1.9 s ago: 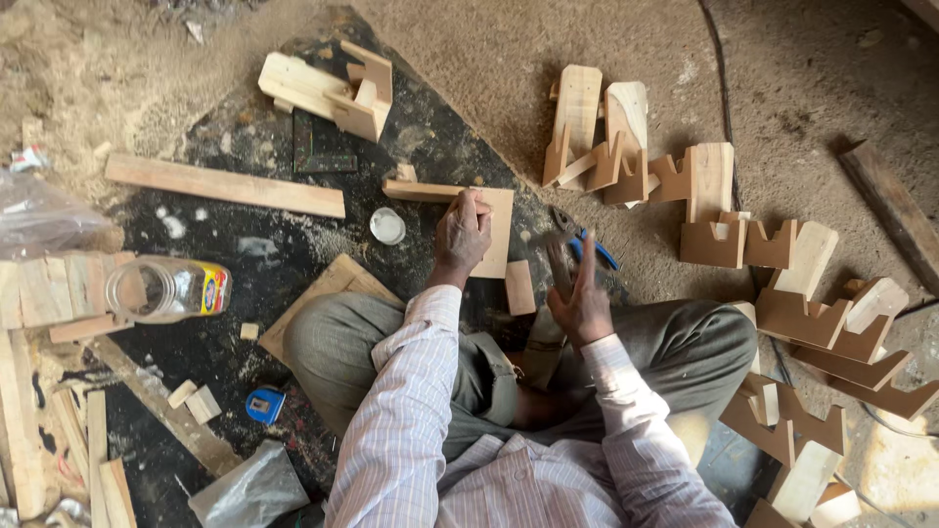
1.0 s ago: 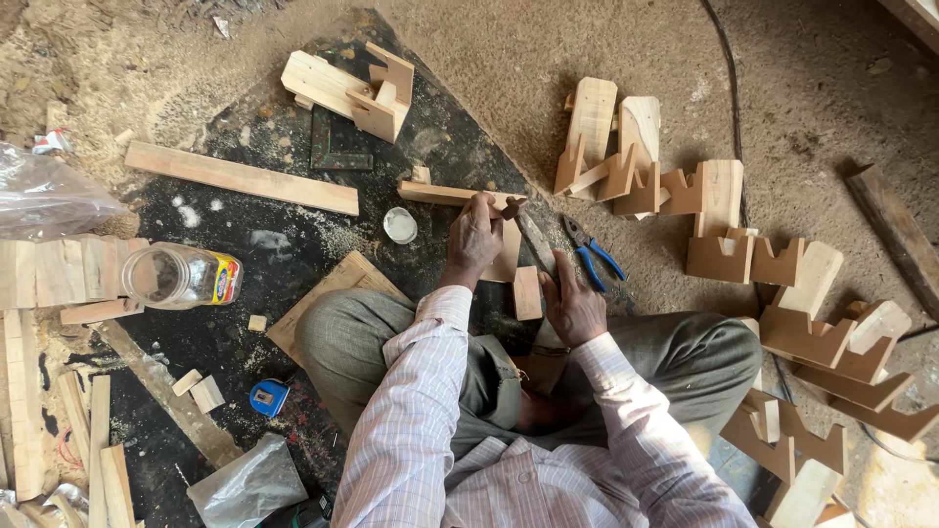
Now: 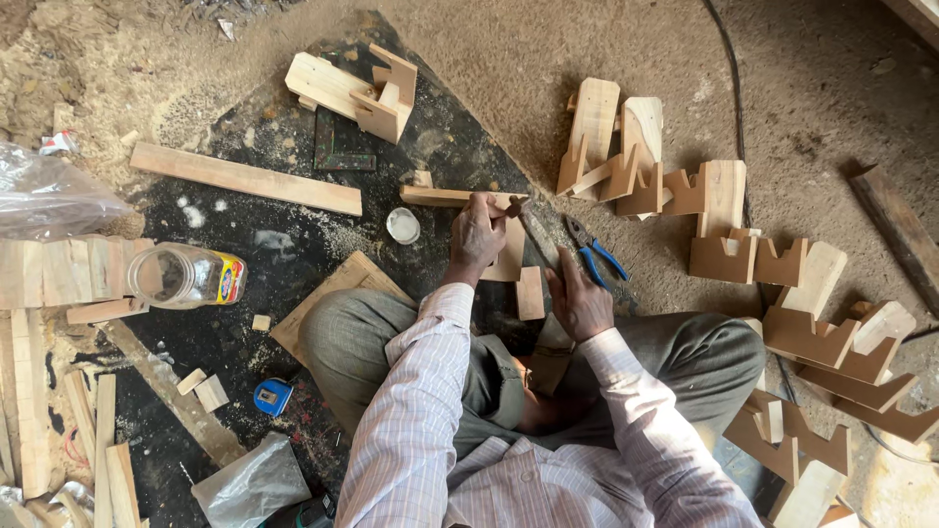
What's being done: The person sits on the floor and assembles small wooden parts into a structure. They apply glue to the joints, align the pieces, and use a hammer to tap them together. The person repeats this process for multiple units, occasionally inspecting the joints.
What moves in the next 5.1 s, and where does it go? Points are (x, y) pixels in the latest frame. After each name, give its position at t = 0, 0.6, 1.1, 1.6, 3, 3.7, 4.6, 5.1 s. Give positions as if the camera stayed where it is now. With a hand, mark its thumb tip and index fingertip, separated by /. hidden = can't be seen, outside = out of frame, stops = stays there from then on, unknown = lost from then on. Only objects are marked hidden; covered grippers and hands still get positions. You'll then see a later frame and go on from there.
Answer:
hammer with wooden handle: (538, 238) (544, 223) (568, 210) (562, 208) (579, 191) (586, 182) (538, 177) (536, 178)
wooden holder with notched side panels: (484, 223) (492, 208) (497, 191) (497, 183) (493, 185) (495, 180) (494, 173) (496, 166)
left hand: (506, 210)/(493, 195) (512, 196)/(500, 178) (493, 195)/(503, 142) (490, 203)/(501, 136) (493, 205)/(493, 140) (495, 191)/(494, 128) (483, 190)/(495, 121) (496, 190)/(499, 110)
right hand: (550, 275)/(562, 246) (556, 261)/(569, 232) (572, 243)/(589, 220) (569, 239)/(582, 220) (573, 226)/(603, 192) (585, 220)/(612, 181) (559, 218)/(565, 180) (556, 219)/(563, 176)

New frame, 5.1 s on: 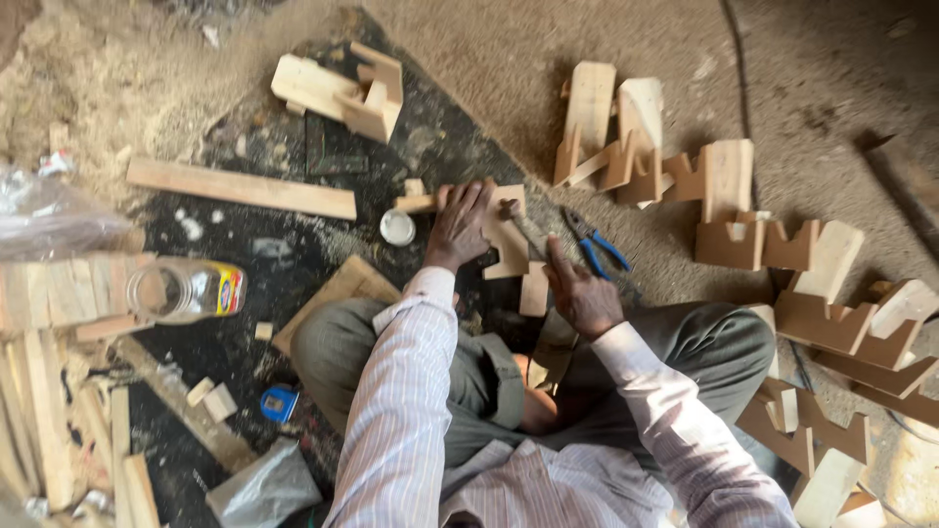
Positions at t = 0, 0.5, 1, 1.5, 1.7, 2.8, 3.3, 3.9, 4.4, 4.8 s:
hammer with wooden handle: (531, 235) (579, 256) hidden hidden hidden hidden (579, 221) stops
wooden holder with notched side panels: (493, 223) (496, 208) (537, 236) (539, 232) (552, 230) (511, 209) (612, 106) (622, 99) (604, 92) (548, 89)
small rectangular wooden block: (534, 290) (534, 290) (534, 290) (534, 290) (534, 290) (534, 290) (534, 290) (523, 164) (467, 119) hidden
left hand: (495, 243)/(493, 172) (511, 219)/(484, 152) (538, 236)/(499, 151) (528, 232)/(493, 160) (525, 240)/(511, 156) (488, 155)/(499, 133) (470, 175)/(459, 168) (548, 212)/(515, 179) (500, 170)/(469, 145) (483, 164)/(477, 149)
right hand: (550, 275)/(556, 237) (588, 277)/(594, 262) (620, 258)/(626, 210) (593, 240)/(615, 183) (603, 235)/(604, 189) (570, 180)/(556, 151) (621, 159)/(689, 83) (620, 143)/(687, 93) (594, 138)/(668, 89) (528, 136)/(596, 85)

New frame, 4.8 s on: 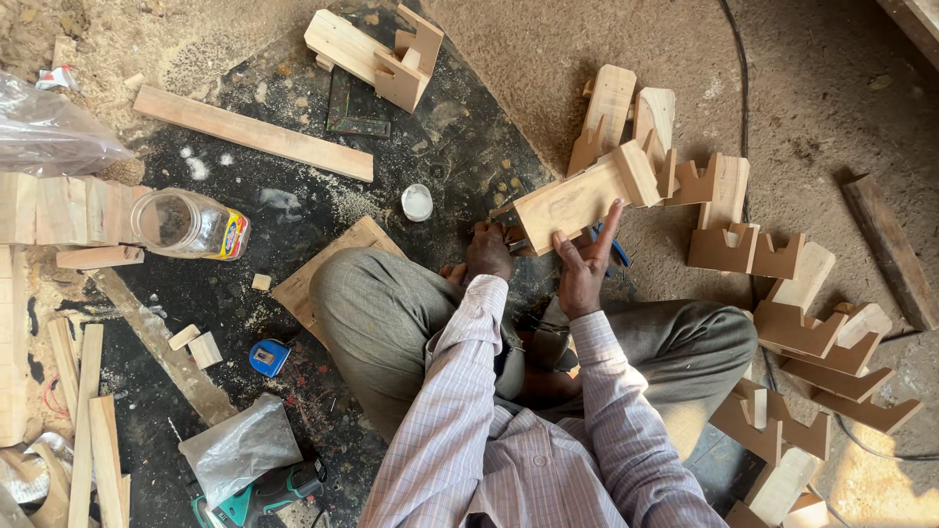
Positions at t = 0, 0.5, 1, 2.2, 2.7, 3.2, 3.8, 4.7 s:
wooden holder with notched side panels: (581, 201) (553, 201) (544, 200) (549, 202) (544, 217) (547, 230) (542, 238) (552, 236)
left hand: (508, 243)/(504, 228) (505, 227)/(501, 221) (504, 224)/(493, 211) (251, 312)/(240, 305) (279, 404)/(273, 396) (333, 416)/(331, 416) (370, 354)/(360, 351) (507, 263)/(506, 240)
right hand: (560, 239)/(622, 204) (529, 235)/(591, 196) (520, 232)/(580, 192) (526, 235)/(580, 200) (521, 250)/(575, 219) (526, 262)/(581, 227) (514, 270)/(574, 237) (515, 286)/(572, 240)

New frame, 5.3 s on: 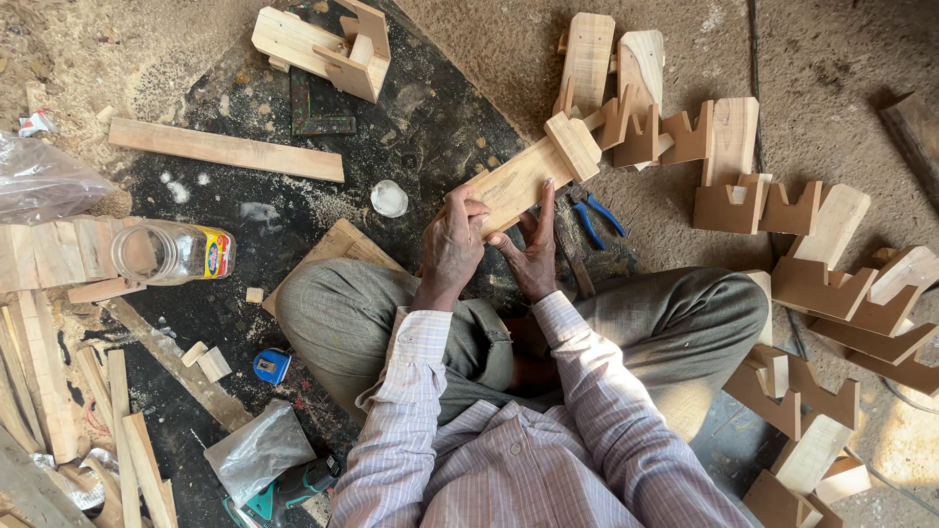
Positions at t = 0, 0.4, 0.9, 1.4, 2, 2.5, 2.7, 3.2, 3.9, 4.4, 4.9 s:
hammer with wooden handle: (575, 264) (575, 264) (570, 233) (581, 267) (541, 251) (516, 245) (527, 240) (515, 242) (503, 241) stops
left hand: (480, 214)/(473, 193) (493, 219)/(483, 203) (494, 223)/(483, 212) (492, 227)/(480, 214) (488, 221)/(474, 207) (487, 226)/(471, 202) (484, 225)/(466, 197) (480, 221)/(463, 202) (472, 218)/(456, 203) (473, 219)/(455, 198) (471, 229)/(460, 185)
right hand: (490, 240)/(553, 183) (502, 243)/(567, 189) (563, 250)/(585, 241) (577, 307)/(605, 279) (543, 288)/(555, 245) (540, 296)/(535, 252) (545, 291)/(546, 247) (537, 293)/(535, 248) (534, 293)/(528, 248) (536, 294)/(524, 251) (525, 287)/(524, 242)

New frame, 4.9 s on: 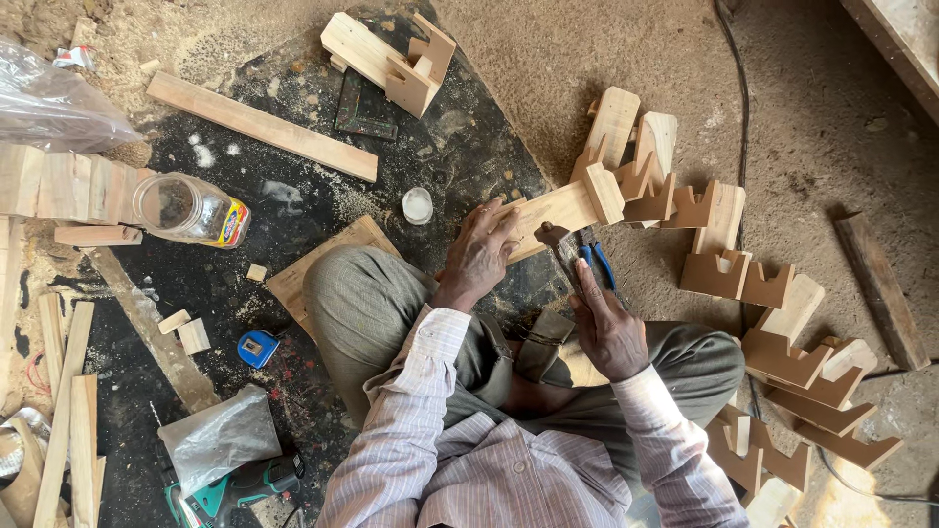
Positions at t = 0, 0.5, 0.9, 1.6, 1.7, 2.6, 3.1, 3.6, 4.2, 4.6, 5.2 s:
hammer with wooden handle: (566, 255) (618, 264) (620, 265) (621, 266) (552, 255) (571, 254) (592, 260) (602, 269) hidden hidden hidden
wooden holder with notched side panels: (558, 211) (555, 211) (557, 211) (560, 212) (560, 209) (561, 211) (559, 212) (517, 186) (481, 179) (505, 202) (490, 196)
left hand: (518, 249)/(517, 211) (524, 264)/(514, 208) (526, 264)/(515, 207) (530, 266)/(518, 209) (527, 263)/(517, 210) (529, 262)/(522, 209) (532, 262)/(519, 203) (503, 224)/(473, 170) (462, 133)/(454, 146) (507, 147)/(495, 166) (512, 176)/(452, 135)
right hand: (572, 300)/(583, 261) (590, 290)/(604, 255) (596, 292)/(612, 259) (599, 298)/(621, 262) (567, 295)/(575, 251) (567, 303)/(570, 263) (590, 309)/(616, 268) (600, 301)/(610, 280) (505, 228)/(512, 204) (540, 237)/(569, 199) (536, 245)/(566, 204)

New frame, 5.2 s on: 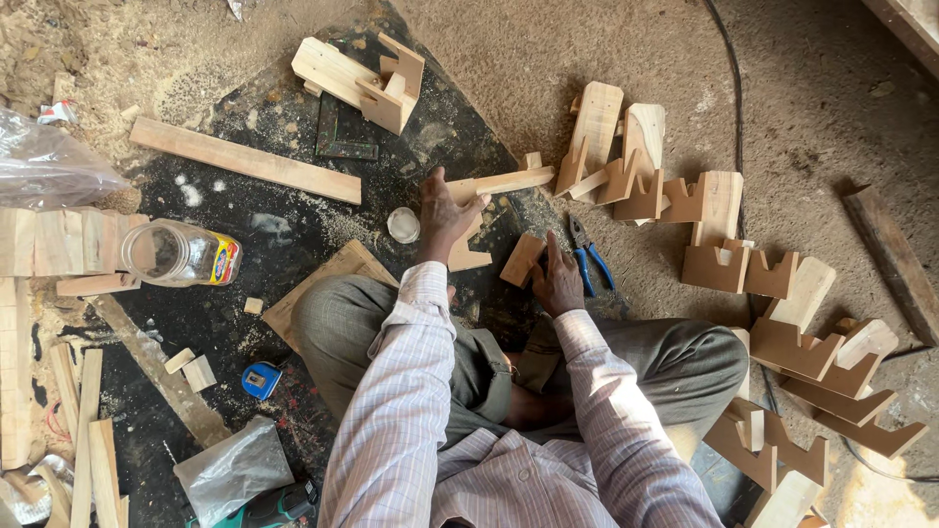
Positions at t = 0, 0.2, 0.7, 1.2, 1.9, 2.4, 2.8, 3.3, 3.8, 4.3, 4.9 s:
hammer with wooden handle: hidden hidden (581, 280) (565, 293) (569, 303) (572, 302) (571, 296) (570, 283) (567, 281) (542, 242) (471, 194)
wooden holder with notched side panels: (477, 210) (474, 209) (474, 209) (474, 209) (474, 209) (474, 209) (474, 209) (472, 203) (470, 203) (470, 199) (460, 194)
left hand: (493, 192)/(433, 157) (484, 188)/(430, 147) (227, 292)/(206, 283) (272, 410)/(268, 405) (241, 416)/(229, 417) (239, 384)/(210, 373) (424, 210)/(423, 202) (450, 188)/(447, 176) (448, 191)/(441, 175) (450, 191)/(440, 176) (445, 187)/(428, 169)
right hand: (523, 256)/(548, 214) (537, 283)/(565, 230) (581, 312)/(593, 302) (571, 322)/(571, 311) (572, 330)/(572, 319) (572, 335)/(575, 320) (573, 329)/(575, 312) (572, 316)/(573, 300) (570, 315)/(572, 300) (546, 279)/(561, 245) (489, 235)/(493, 193)

